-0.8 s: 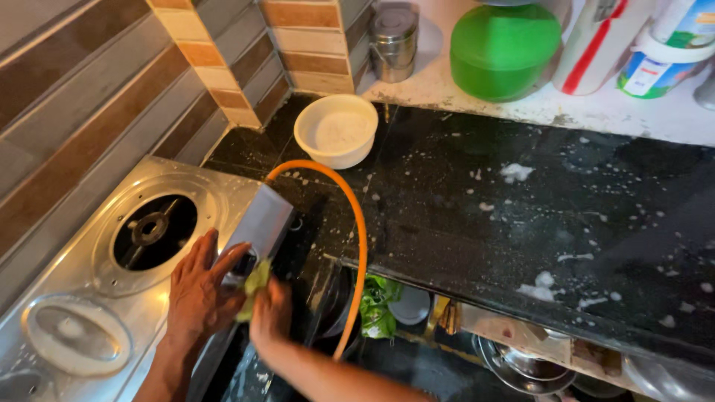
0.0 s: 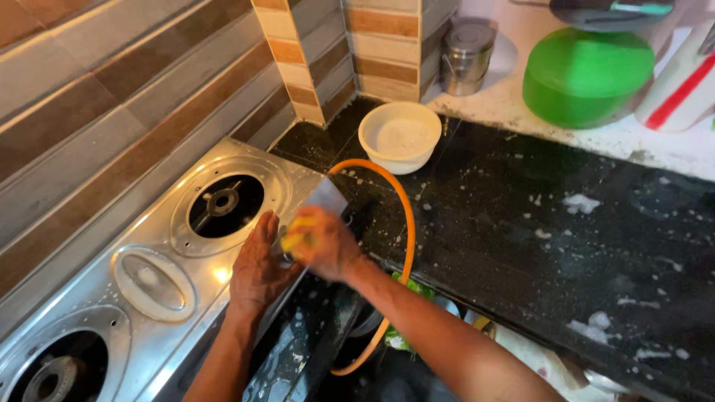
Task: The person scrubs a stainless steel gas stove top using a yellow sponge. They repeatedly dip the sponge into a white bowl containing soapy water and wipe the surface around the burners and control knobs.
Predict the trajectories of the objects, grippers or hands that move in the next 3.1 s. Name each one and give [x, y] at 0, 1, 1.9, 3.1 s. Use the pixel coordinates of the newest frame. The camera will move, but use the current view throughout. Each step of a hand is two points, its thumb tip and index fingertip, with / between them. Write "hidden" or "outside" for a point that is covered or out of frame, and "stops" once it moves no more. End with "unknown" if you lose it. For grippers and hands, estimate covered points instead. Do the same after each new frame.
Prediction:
yellow sponge: [296, 236] [282, 255] [280, 244] [298, 279]
left hand: [301, 261]/[269, 210] [292, 265]/[267, 219] [290, 262]/[273, 220] [282, 259]/[304, 233]
right hand: [302, 242]/[296, 233] [295, 244]/[294, 242] [296, 245]/[292, 243] [309, 266]/[307, 253]

